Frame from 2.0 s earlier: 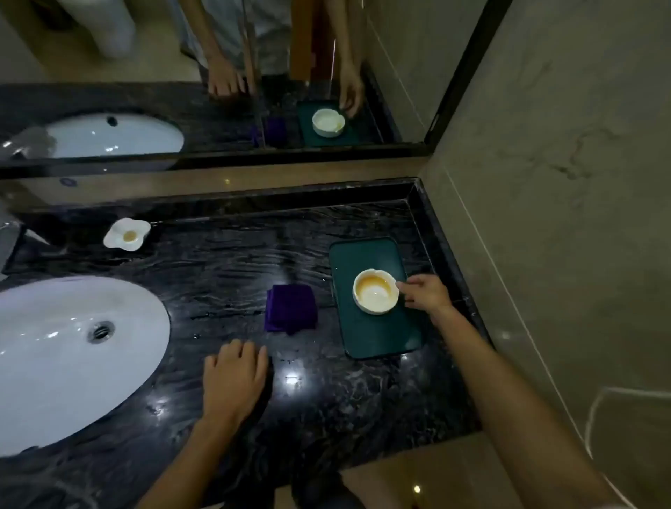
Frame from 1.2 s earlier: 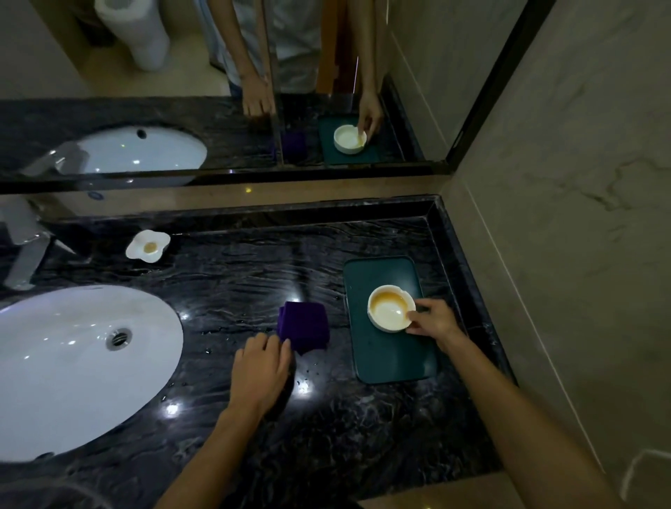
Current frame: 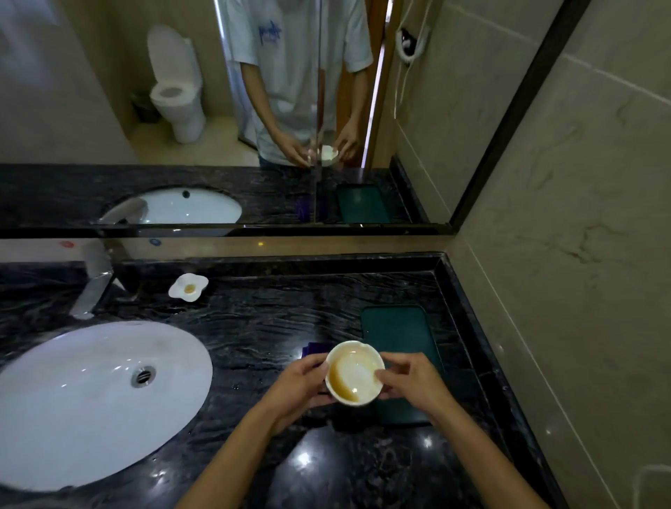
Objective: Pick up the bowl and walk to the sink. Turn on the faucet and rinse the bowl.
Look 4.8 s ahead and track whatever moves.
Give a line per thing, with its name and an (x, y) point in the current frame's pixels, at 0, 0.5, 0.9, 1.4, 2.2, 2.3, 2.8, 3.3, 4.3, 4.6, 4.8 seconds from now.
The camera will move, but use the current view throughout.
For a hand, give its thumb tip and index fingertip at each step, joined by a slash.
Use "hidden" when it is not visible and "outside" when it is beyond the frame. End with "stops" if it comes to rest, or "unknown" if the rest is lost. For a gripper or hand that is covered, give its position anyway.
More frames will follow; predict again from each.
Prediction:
small round white bowl: (354, 373) (301, 387) (222, 402) (80, 438) (11, 374) (22, 368) (61, 346) (83, 343) (95, 350) stops
left hand: (332, 364)/(341, 359) (275, 382)/(286, 375) (195, 400)/(210, 392) (45, 437)/(69, 426) outside/(14, 377) (4, 371)/(26, 370) (46, 347)/(59, 349) (70, 343)/(82, 346) (84, 351)/(93, 350) (85, 352)/(98, 353) (81, 344)/(92, 342)
right hand: (376, 377)/(374, 357) (323, 384)/(317, 368) (249, 393)/(243, 378) (107, 428)/(117, 409) (30, 353)/(39, 344) (41, 344)/(48, 340) (96, 288)/(101, 300) (99, 273)/(81, 286) (119, 341)/(127, 342) (115, 338)/(109, 332) (116, 347)/(112, 338)

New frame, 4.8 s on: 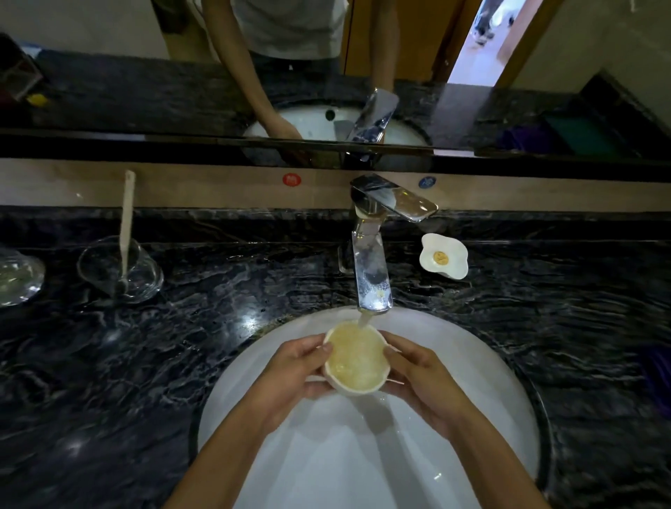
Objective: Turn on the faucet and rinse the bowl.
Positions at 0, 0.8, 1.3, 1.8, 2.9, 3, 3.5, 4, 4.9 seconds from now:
left hand: (332, 346)/(345, 341) (340, 349)/(349, 325) (334, 345)/(346, 332) (333, 345)/(344, 323) (328, 340)/(337, 330) (328, 338)/(336, 320) (334, 342)/(343, 327) (329, 345)/(332, 320) (333, 327)/(350, 326)
right hand: (383, 349)/(368, 334) (388, 365)/(381, 343) (384, 360)/(365, 351) (381, 357)/(380, 329) (375, 350)/(359, 353) (374, 350)/(361, 340) (384, 330)/(372, 333) (384, 336)/(374, 319) (377, 365)/(379, 339)

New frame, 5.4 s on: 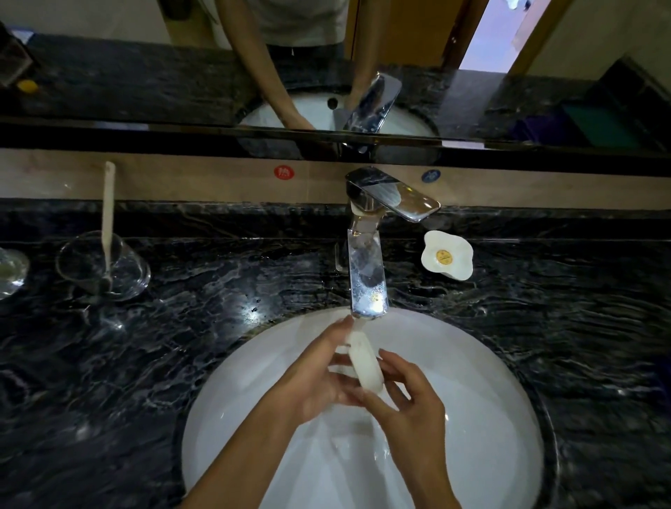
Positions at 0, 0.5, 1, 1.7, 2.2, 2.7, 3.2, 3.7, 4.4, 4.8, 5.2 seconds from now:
small round white bowl: (364, 362) (357, 353) (353, 352) (352, 359) (352, 354) (350, 358) (353, 354) (352, 355) (360, 350) stops
left hand: (357, 319)/(368, 346) (365, 335)/(357, 311) (362, 347)/(356, 314) (364, 335)/(360, 316) (362, 340)/(354, 312) (354, 326)/(360, 322) (355, 349)/(353, 313) (356, 329)/(359, 310) (339, 339)/(347, 319) (335, 352)/(346, 339) (335, 350)/(341, 348)
right hand: (352, 394)/(376, 354) (349, 374)/(359, 323) (340, 391)/(352, 319) (338, 373)/(351, 321) (338, 374)/(341, 323) (328, 401)/(352, 324) (342, 379)/(352, 319) (339, 394)/(348, 320) (389, 340)/(371, 329) (389, 351)/(377, 334) (385, 347)/(366, 348)

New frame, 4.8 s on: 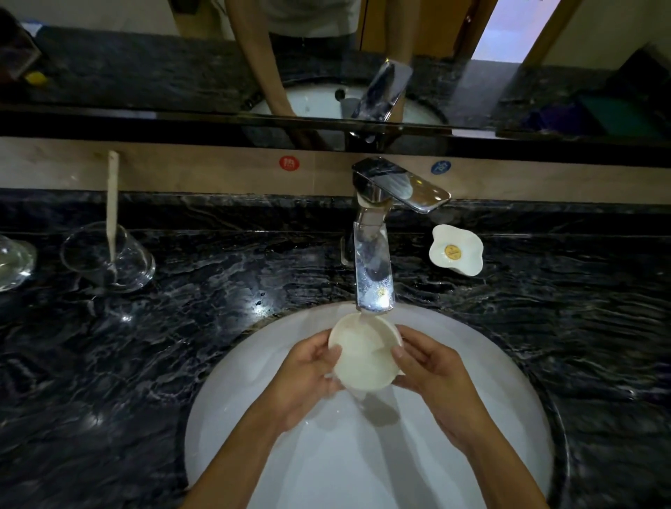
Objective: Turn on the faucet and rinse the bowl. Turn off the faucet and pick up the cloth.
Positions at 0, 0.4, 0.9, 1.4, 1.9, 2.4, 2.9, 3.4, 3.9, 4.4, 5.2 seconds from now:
small round white bowl: (365, 352) (363, 350) (364, 357) (366, 349) (353, 365) (363, 390) (404, 367) (443, 387) (452, 384) (444, 353) (535, 377)
left hand: (339, 347)/(351, 334) (340, 346)/(346, 343) (340, 358)/(349, 342) (341, 351)/(351, 335) (326, 370)/(335, 351) (326, 394)/(344, 361) (341, 382)/(381, 336) (371, 395)/(408, 348) (362, 382)/(425, 351) (368, 388)/(388, 327) unknown
right hand: (394, 347)/(382, 329) (390, 343)/(371, 344) (404, 338)/(390, 329) (427, 198)/(400, 233) (411, 312)/(409, 334) (400, 399)/(377, 395) (447, 398)/(432, 359) (496, 399)/(492, 372) (495, 432)/(506, 386) (505, 414)/(500, 369) outside

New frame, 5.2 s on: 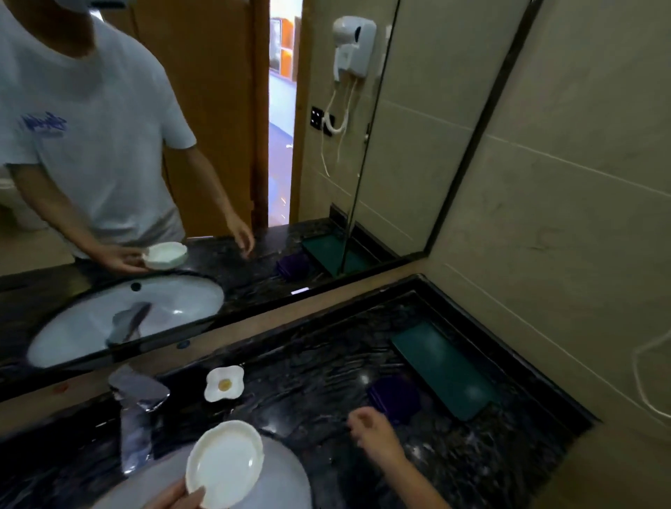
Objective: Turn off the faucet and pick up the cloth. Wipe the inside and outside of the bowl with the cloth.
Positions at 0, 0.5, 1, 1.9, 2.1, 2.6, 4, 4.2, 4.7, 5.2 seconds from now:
small round white bowl: (221, 461) (265, 451) (268, 433) outside outside outside outside outside outside outside
purple cloth: (394, 398) (384, 391) (396, 395) (224, 499) (201, 505) (109, 505) outside outside outside outside
right hand: (347, 421)/(346, 427) (368, 401)/(395, 377) (402, 416)/(386, 384) (241, 507)/(228, 489) (200, 502)/(184, 486) outside/(92, 480) outside/(172, 505) outside outside outside

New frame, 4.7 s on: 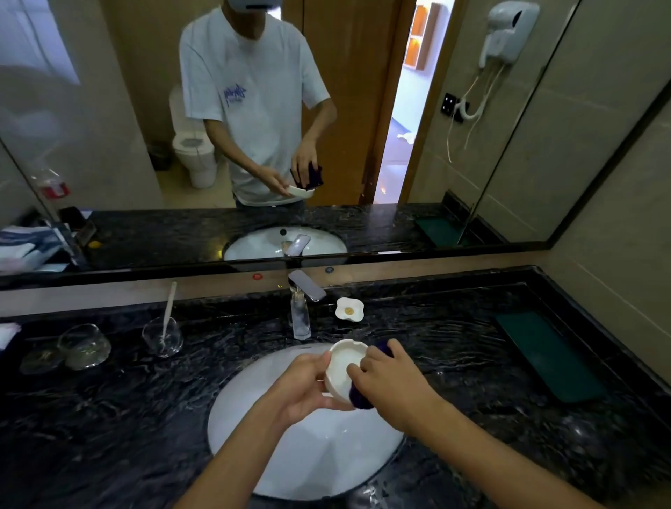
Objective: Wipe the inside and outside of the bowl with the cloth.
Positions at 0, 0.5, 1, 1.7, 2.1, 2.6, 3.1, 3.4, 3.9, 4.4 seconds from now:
small round white bowl: (349, 372) (350, 375) (355, 378) (355, 395) (356, 384) (365, 388) (371, 380) (380, 376) (368, 396) (367, 397)
purple cloth: (366, 385) (347, 372) (362, 395) (362, 398) (365, 399) (364, 391) (372, 397) (374, 386) (380, 423) (360, 414)
left hand: (334, 355)/(350, 362) (347, 360)/(359, 372) (342, 361)/(358, 375) (343, 378)/(357, 392) (344, 367)/(356, 381) (356, 378)/(370, 394) (356, 368)/(370, 380) (361, 372)/(377, 381) (362, 367)/(379, 385) (350, 377)/(374, 393)
right hand: (381, 390)/(358, 369) (356, 386)/(343, 354) (377, 397)/(353, 383) (357, 409)/(345, 376) (383, 395)/(361, 386) (340, 423)/(358, 381) (362, 419)/(369, 387) (351, 403)/(369, 377) (380, 433)/(370, 406) (352, 440)/(356, 405)

